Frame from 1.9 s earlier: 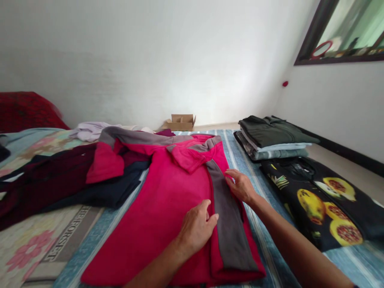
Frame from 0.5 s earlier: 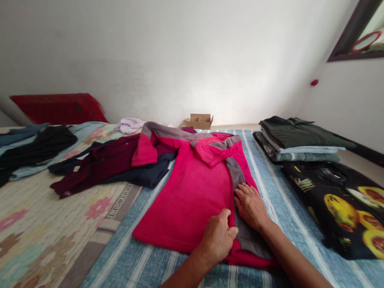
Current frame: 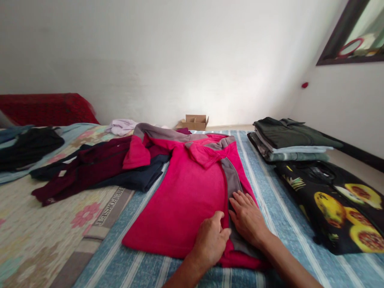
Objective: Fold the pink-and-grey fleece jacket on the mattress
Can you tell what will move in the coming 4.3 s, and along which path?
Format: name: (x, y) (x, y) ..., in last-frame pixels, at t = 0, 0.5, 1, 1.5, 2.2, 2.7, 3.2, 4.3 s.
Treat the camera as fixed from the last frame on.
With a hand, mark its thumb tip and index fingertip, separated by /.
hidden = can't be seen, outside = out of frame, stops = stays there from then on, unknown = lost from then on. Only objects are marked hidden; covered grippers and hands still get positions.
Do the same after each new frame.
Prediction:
pink-and-grey fleece jacket: (194, 194) (193, 191) (196, 191) (195, 189) (194, 188) (194, 188) (195, 183) (188, 182)
left hand: (226, 232)/(226, 220) (223, 230)/(224, 220) (224, 229)/(225, 223) (225, 180)/(220, 175) (224, 181)/(223, 176) (223, 179)/(224, 173) (229, 176)/(229, 172) (216, 168)/(217, 158)
right hand: (232, 209)/(229, 199) (228, 209)/(226, 199) (225, 223)/(220, 212) (224, 223)/(219, 219) (215, 262)/(213, 225) (219, 237)/(220, 243) (210, 236)/(216, 239) (227, 183)/(226, 180)

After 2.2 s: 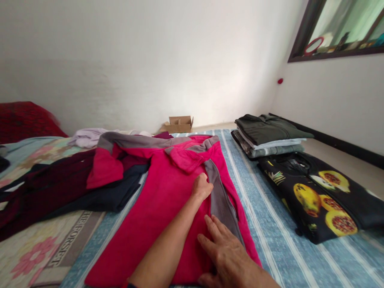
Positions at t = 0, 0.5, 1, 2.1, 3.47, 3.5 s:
pink-and-grey fleece jacket: (176, 200) (175, 200) (176, 195) (169, 195) (174, 193) (174, 193)
left hand: (210, 186)/(209, 181) (208, 185)/(209, 178) (213, 181)/(213, 177) (200, 174)/(200, 163) (125, 166)/(130, 160) (124, 167)/(128, 160)
right hand: (200, 286)/(198, 240) (204, 255)/(205, 261) (194, 254)/(202, 256) (212, 189)/(211, 185) (209, 193)/(210, 187) (209, 194)/(210, 187)

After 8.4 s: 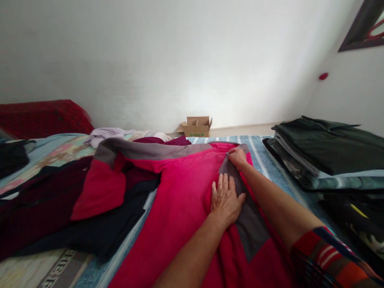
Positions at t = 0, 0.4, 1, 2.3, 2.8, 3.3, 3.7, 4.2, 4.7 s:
pink-and-grey fleece jacket: (195, 204) (198, 207) (195, 219) (195, 218) (193, 221) (194, 219) (196, 211) stops
left hand: (244, 193)/(231, 176) (245, 192)/(234, 177) (247, 191)/(235, 176) (247, 191)/(233, 176) (252, 193)/(233, 176) (252, 194)/(235, 179) (251, 176)/(235, 166) unknown
right hand: (227, 154)/(227, 154) (227, 170)/(225, 169) outside outside/(236, 246) outside/(231, 251) outside/(230, 251) outside/(228, 248) unknown

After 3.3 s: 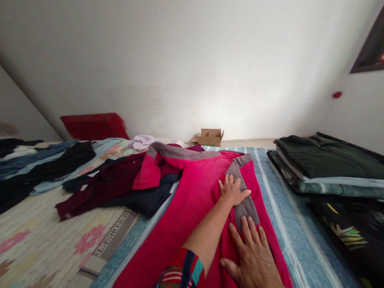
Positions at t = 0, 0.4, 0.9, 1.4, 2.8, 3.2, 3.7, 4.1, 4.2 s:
pink-and-grey fleece jacket: (205, 204) (207, 199) (207, 199) (207, 199) (207, 208) (207, 210) (210, 210) (208, 223) (208, 223)
left hand: (251, 191)/(239, 180) (251, 177)/(239, 169) unknown

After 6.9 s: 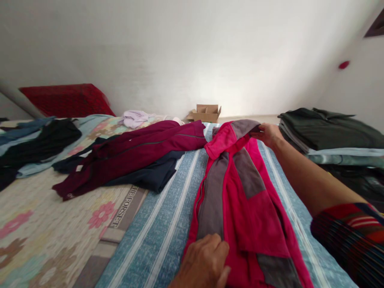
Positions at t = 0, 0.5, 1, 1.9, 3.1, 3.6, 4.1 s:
pink-and-grey fleece jacket: (240, 196) (243, 201) (245, 205) (245, 205) (234, 173) hidden hidden
left hand: (220, 270)/(225, 262) (226, 286)/(228, 281) (201, 225)/(203, 207) (213, 231)/(210, 208) (229, 174)/(221, 162) (231, 175)/(223, 163) (220, 158)/(222, 157)
right hand: (256, 129)/(259, 127) (261, 129)/(260, 128) (235, 186)/(229, 185) (224, 214)/(226, 217) (243, 128)/(240, 127) unknown

